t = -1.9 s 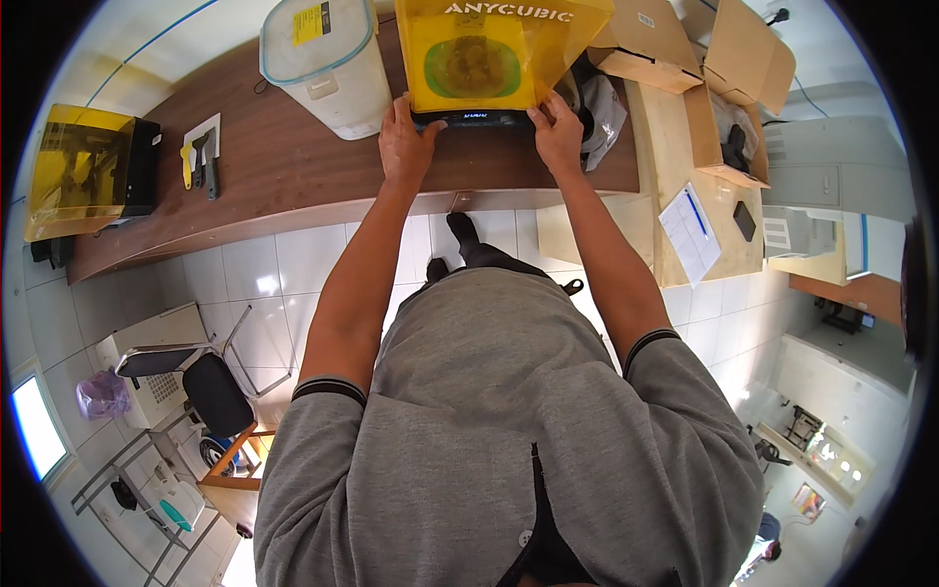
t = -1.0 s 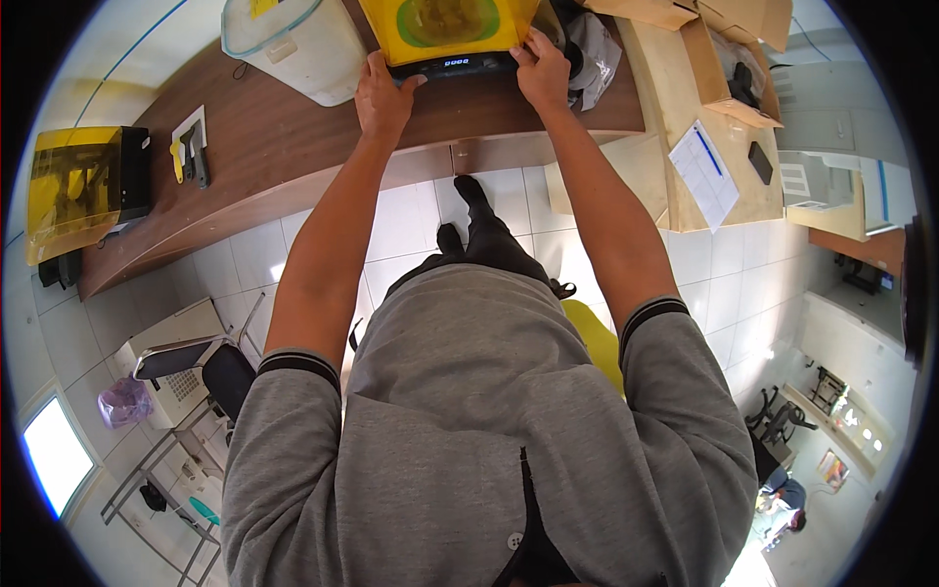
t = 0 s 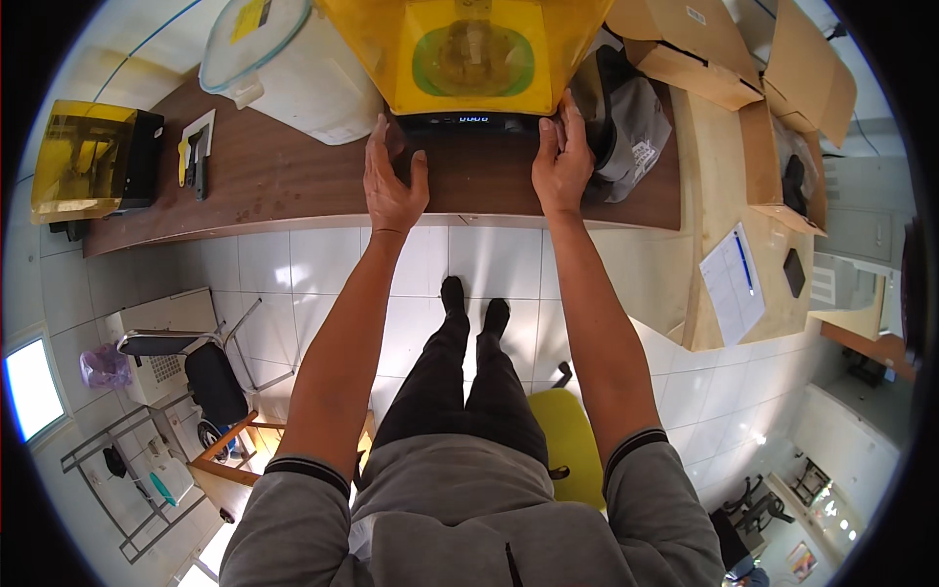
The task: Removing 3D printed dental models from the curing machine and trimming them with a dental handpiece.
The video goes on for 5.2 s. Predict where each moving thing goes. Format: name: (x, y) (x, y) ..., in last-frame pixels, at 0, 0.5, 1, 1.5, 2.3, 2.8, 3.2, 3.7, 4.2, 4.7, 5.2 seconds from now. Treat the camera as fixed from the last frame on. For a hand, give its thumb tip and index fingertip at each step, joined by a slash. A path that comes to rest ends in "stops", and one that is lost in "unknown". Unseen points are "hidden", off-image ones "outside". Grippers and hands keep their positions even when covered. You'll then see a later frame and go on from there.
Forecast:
left hand: (419, 153)/(385, 116) (418, 144)/(388, 111) (425, 136)/(400, 104) (427, 138)/(394, 105) (429, 145)/(393, 108) (429, 145)/(394, 109) stops
right hand: (545, 119)/(565, 92) (551, 115)/(575, 91) (532, 120)/(541, 106) (544, 126)/(544, 110) (543, 133)/(537, 112) (536, 133)/(534, 111) (524, 121)/(535, 114) (522, 120)/(539, 117) (523, 119)/(544, 119) (526, 114)/(552, 117) (522, 117)/(551, 123)

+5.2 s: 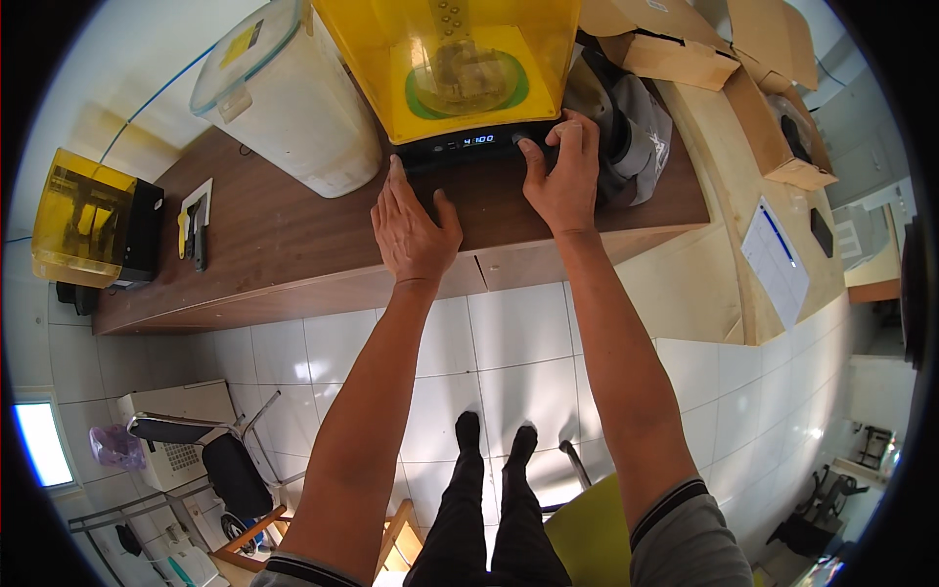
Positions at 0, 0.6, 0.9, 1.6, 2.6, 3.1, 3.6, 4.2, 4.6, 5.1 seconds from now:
left hand: (436, 193)/(396, 157) (432, 195)/(389, 159) (449, 209)/(402, 172) (438, 189)/(404, 160) (466, 176)/(415, 161) (470, 171)/(418, 164) (465, 173)/(418, 162) (465, 177)/(417, 162) (465, 181)/(416, 162) (458, 195)/(409, 172)
right hand: (524, 140)/(555, 137) (547, 140)/(557, 129) (564, 160)/(572, 138) unknown

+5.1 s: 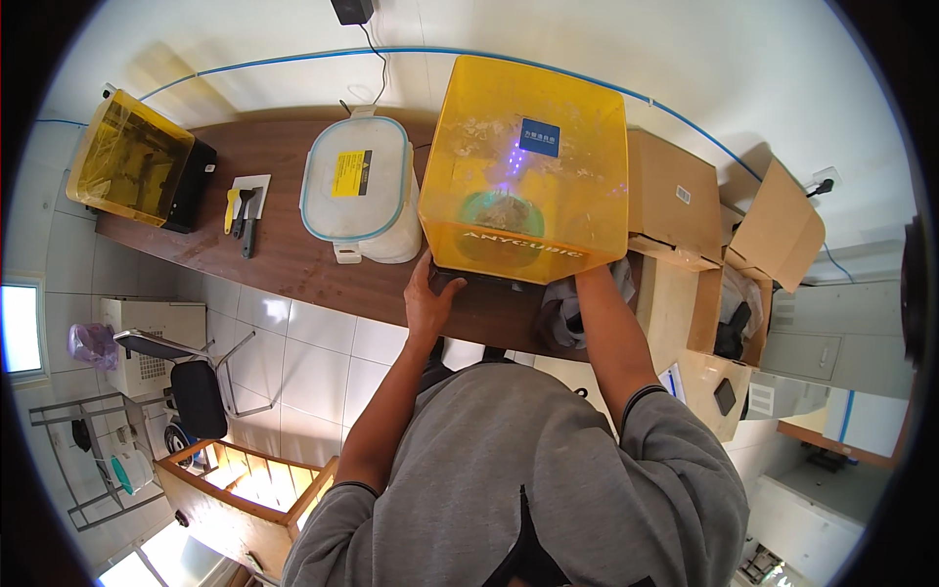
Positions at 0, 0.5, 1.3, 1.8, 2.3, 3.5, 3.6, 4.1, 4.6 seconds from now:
left hand: (461, 280)/(433, 246) (458, 282)/(431, 247) (426, 319)/(416, 302) (429, 317)/(423, 302) (420, 315)/(417, 313) (339, 283)/(323, 259) (361, 283)/(347, 256) (367, 288)/(356, 260) (331, 300)/(302, 276)
right hand: (590, 201)/(590, 189) (591, 203)/(592, 189) (663, 275)/(647, 258) (586, 303)/(576, 297) (546, 318)/(541, 312) (436, 335)/(435, 323) (433, 337)/(432, 325) (428, 339)/(427, 328) (419, 340)/(418, 328)

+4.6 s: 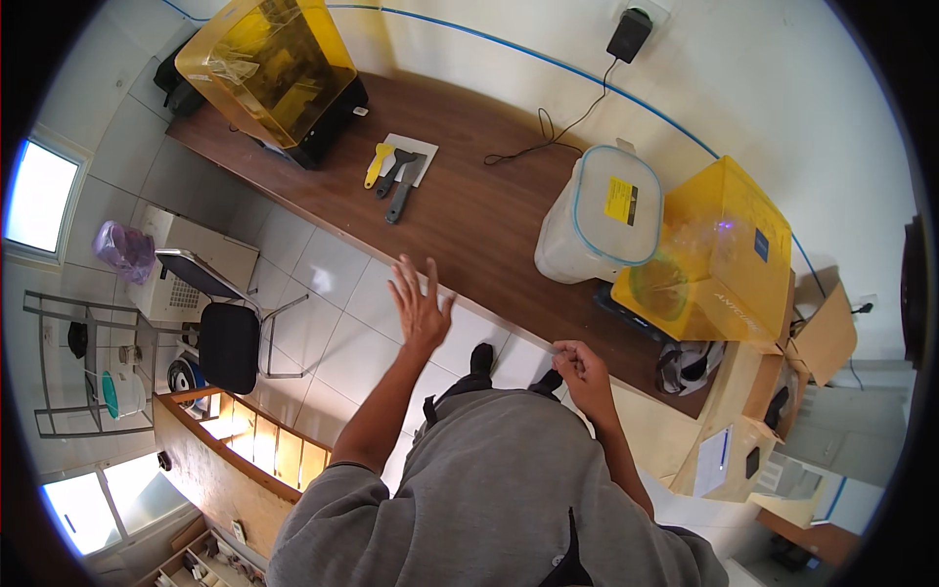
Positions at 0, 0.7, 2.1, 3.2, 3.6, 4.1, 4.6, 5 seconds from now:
left hand: (455, 295)/(433, 261) (496, 259)/(493, 231) (517, 263)/(516, 253) (651, 155)/(628, 164) (499, 126)/(509, 106) (377, 425)/(369, 412) (383, 460)/(378, 446) (357, 485)/(351, 472)
right hand: (558, 359)/(555, 347) (558, 365)/(556, 352) (585, 360)/(586, 348) (595, 261)/(619, 224) (565, 304)/(585, 269) (545, 394)/(532, 376) (523, 445)/(514, 435) (473, 449)/(451, 446)

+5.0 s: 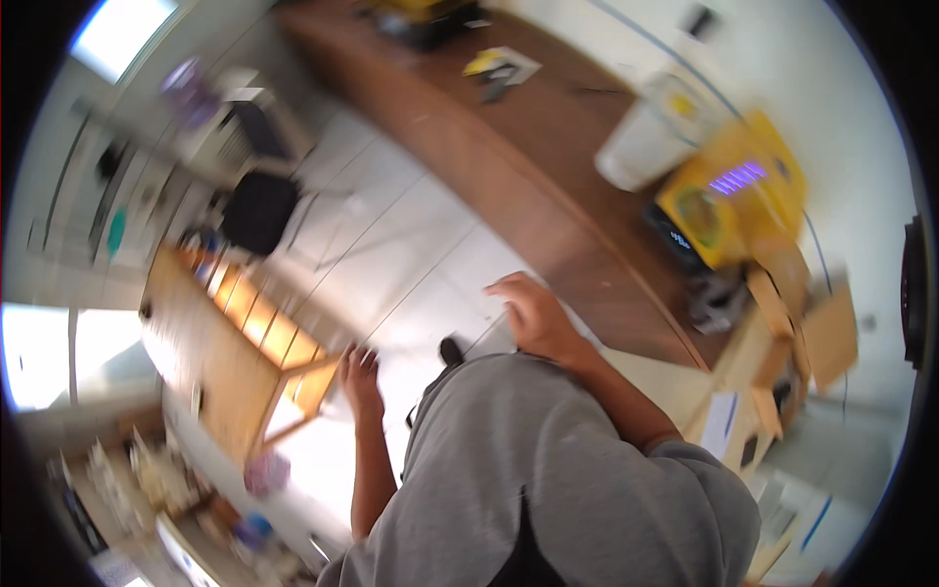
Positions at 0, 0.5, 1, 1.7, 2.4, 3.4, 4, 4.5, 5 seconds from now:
left hand: (353, 355)/(351, 343) (328, 411)/(327, 402) (303, 403)/(306, 397) (307, 462)/(312, 455) (257, 538)/(257, 531) outside outside outside outside
right hand: (510, 305)/(490, 292) (406, 357)/(402, 339) (354, 341)/(352, 325) (289, 348)/(283, 337) (165, 455)/(183, 480) (192, 551)/(193, 551) (280, 543)/(283, 540) outside/(321, 581) (292, 578)/(300, 578)

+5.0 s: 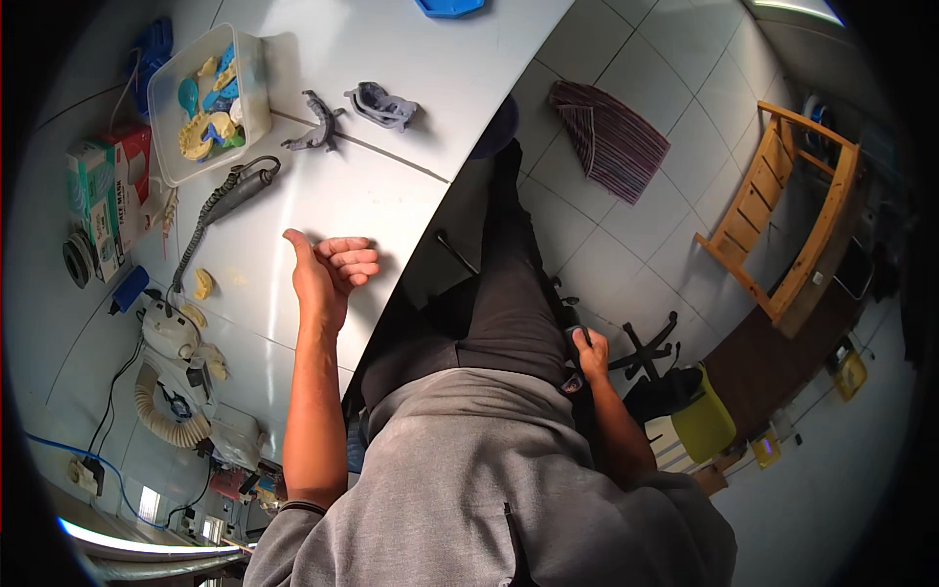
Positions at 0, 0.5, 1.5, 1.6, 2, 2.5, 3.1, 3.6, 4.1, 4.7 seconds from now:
yellow dental arch model: (202, 283) (202, 283) (202, 283) (202, 283) (202, 283) (211, 265) (201, 274) (211, 270) (221, 267) (221, 266)
dark dental handpiece with coiled cord: (241, 192) (241, 192) (241, 192) (241, 192) (241, 192) (230, 191) (208, 205) (220, 244) (229, 239) (211, 244)
left hand: (286, 226)/(359, 243) (260, 255)/(328, 276) (406, 279)/(417, 264) (408, 277)/(415, 267) (248, 287)/(238, 289) (228, 265)/(201, 262) (215, 273)/(189, 266) (232, 275)/(193, 256) (241, 273)/(206, 254) (241, 273)/(206, 253)
right hand: (573, 329)/(579, 339) (606, 292)/(608, 317) (676, 288)/(729, 278) (635, 295)/(672, 266) (154, 247)/(132, 238) (239, 188)/(224, 172) (224, 206)/(202, 202) (224, 252)/(221, 232) (229, 249)/(243, 225) (205, 254)/(202, 216)

